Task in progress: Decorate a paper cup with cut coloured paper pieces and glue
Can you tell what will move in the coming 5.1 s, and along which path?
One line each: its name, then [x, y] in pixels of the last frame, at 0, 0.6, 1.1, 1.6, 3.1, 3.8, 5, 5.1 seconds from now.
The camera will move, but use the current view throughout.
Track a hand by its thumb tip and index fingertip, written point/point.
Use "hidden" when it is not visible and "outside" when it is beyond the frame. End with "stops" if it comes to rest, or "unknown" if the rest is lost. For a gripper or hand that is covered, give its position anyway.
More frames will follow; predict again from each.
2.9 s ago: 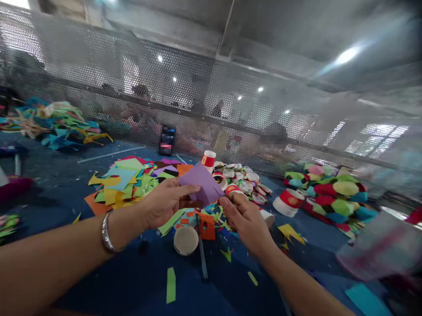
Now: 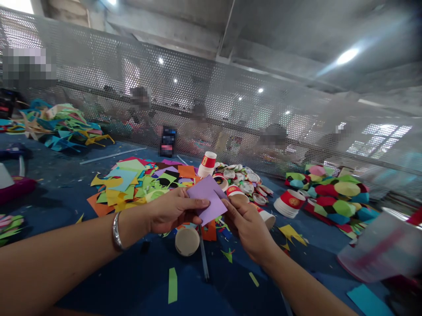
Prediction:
purple paper sheet: [208, 198] [207, 205] [209, 207] [211, 211] [209, 223] [209, 229] [189, 202] [188, 209]
left hand: [214, 204]/[212, 209] [214, 212]/[213, 219] [215, 217]/[213, 220] [213, 204]/[211, 210] [212, 204]/[212, 214] [212, 211]/[209, 221] [194, 188]/[192, 199] [196, 192]/[194, 202]
right hand: [221, 199]/[224, 216] [218, 204]/[221, 213] [219, 203]/[229, 216] [219, 204]/[221, 214] [216, 205]/[212, 216] [215, 208]/[213, 219] [217, 205]/[225, 208] [220, 202]/[225, 204]

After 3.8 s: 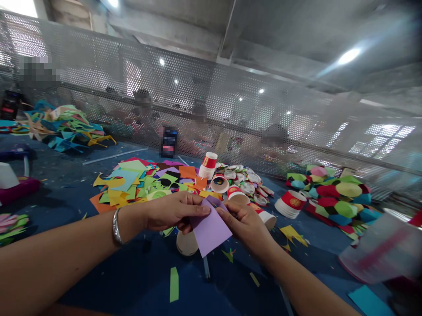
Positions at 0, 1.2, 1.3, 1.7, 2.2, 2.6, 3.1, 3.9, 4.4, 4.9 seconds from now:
purple paper sheet: [210, 228] [190, 202] [189, 209] [188, 210] [200, 234] [161, 213] [162, 219] stops
narrow purple paper strip: hidden [213, 188] [214, 188] [206, 210] [217, 221] [218, 223] [215, 218] [214, 229] [214, 230] [206, 224]
small scissors: [223, 205] [228, 203] [229, 201] [235, 197] [223, 210] [225, 207] [224, 206] [222, 206] [221, 209] [220, 212]
left hand: [213, 211]/[210, 221] [195, 189]/[193, 199] [197, 192]/[196, 202] [197, 193]/[196, 201] [206, 205]/[198, 221] [175, 195]/[162, 195] [217, 219]/[213, 218] [220, 226]/[210, 222] [218, 231]/[212, 228] [215, 226]/[205, 217]
right hand: [216, 208]/[214, 220] [218, 205]/[226, 208] [221, 202]/[226, 204] [229, 197]/[231, 204] [213, 210]/[215, 216] [213, 208]/[220, 217] [213, 206]/[214, 211] [216, 204]/[221, 221] [215, 206]/[218, 223] [217, 205]/[223, 223]

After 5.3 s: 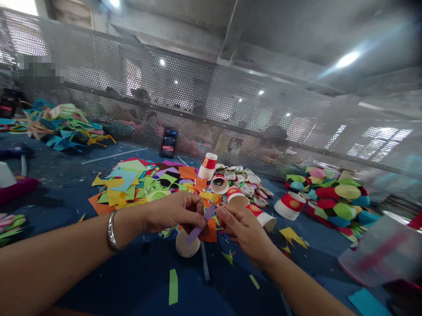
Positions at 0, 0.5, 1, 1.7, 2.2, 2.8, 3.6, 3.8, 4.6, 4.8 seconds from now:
narrow purple paper strip: [201, 225] [203, 210] [195, 201] [196, 197] [194, 195] [198, 199] [201, 195] [200, 195] [199, 200] [198, 195]
small scissors: [219, 213] [217, 211] [215, 212] [215, 211] [210, 213] [211, 214] [214, 211] stops
left hand: [211, 227]/[200, 218] [202, 215]/[194, 210] [198, 204]/[193, 201] [199, 200]/[195, 198] [198, 199]/[194, 200] [204, 205]/[199, 207] [205, 201]/[202, 201] [205, 201]/[201, 200] [207, 206]/[200, 204] [206, 202]/[205, 205]
right hand: [217, 207]/[223, 227] [217, 208]/[224, 227] [215, 209]/[225, 228] [216, 207]/[227, 227] [211, 212]/[224, 228] [209, 214]/[225, 231] [212, 211]/[226, 229] stops

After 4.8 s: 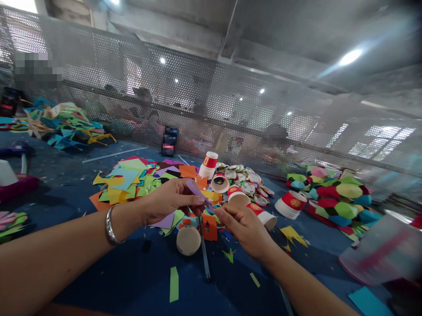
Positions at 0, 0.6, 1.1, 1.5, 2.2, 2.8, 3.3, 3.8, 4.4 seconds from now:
narrow purple paper strip: [198, 194] [200, 195] [202, 194] [202, 193] [203, 195] [199, 194] [201, 203] [202, 228] [207, 206]
small scissors: [214, 208] [215, 208] [217, 208] [219, 206] [220, 207] [223, 198] [225, 200] [223, 205] [219, 208]
left hand: [207, 201]/[206, 204] [207, 200]/[208, 202] [208, 199]/[205, 199] [208, 196]/[205, 197] [215, 203]/[213, 205] [209, 200]/[207, 203] [214, 212]/[207, 207] [211, 222]/[210, 220] [209, 201]/[205, 202]
right hand: [214, 209]/[229, 226] [216, 206]/[228, 224] [217, 204]/[224, 223] [220, 202]/[222, 221] [219, 203]/[226, 222] [223, 198]/[227, 217] [217, 205]/[222, 214] [212, 211]/[219, 218] [217, 206]/[220, 219]

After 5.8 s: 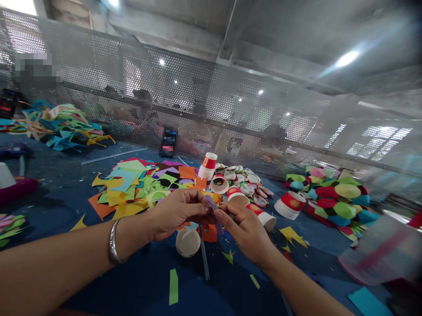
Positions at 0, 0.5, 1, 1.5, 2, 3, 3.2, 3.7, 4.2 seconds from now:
narrow purple paper strip: [212, 207] [209, 202] [212, 204] [214, 207] [215, 208] [216, 210] [216, 211] [207, 200] [207, 199]
left hand: [218, 208]/[211, 208] [215, 205]/[208, 204] [215, 208]/[209, 205] [215, 210]/[209, 208] [216, 213]/[211, 212] [218, 207]/[210, 209] [213, 201]/[205, 201] [208, 195]/[200, 189] [206, 191]/[201, 188]
right hand: [216, 209]/[222, 225] [215, 210]/[220, 225] [216, 211]/[222, 224] [215, 213]/[221, 225] [216, 216]/[222, 226] [220, 208]/[223, 223] [221, 202]/[225, 218] [213, 211]/[216, 216] [213, 210]/[215, 214]

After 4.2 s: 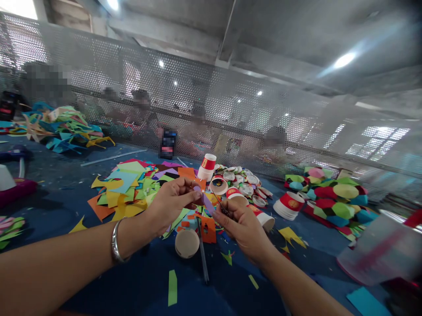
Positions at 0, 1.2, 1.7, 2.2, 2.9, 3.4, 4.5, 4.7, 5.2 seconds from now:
narrow purple paper strip: [206, 200] [202, 193] [199, 193] [199, 195] [202, 194] [203, 203] [194, 192] [196, 196] [196, 198]
left hand: [205, 192]/[200, 189] [210, 199]/[207, 199] [212, 201]/[212, 201] [213, 202]/[211, 203] [212, 200]/[208, 202] [211, 197]/[205, 202] [210, 198]/[196, 190] [213, 203]/[199, 194] [212, 204]/[198, 196]
right hand: [211, 211]/[214, 215] [217, 207]/[215, 217] [216, 207]/[212, 217] [215, 208]/[210, 218] [217, 207]/[224, 224] [219, 205]/[226, 221] [217, 208]/[221, 221] [217, 207]/[221, 221] [217, 207]/[224, 223]

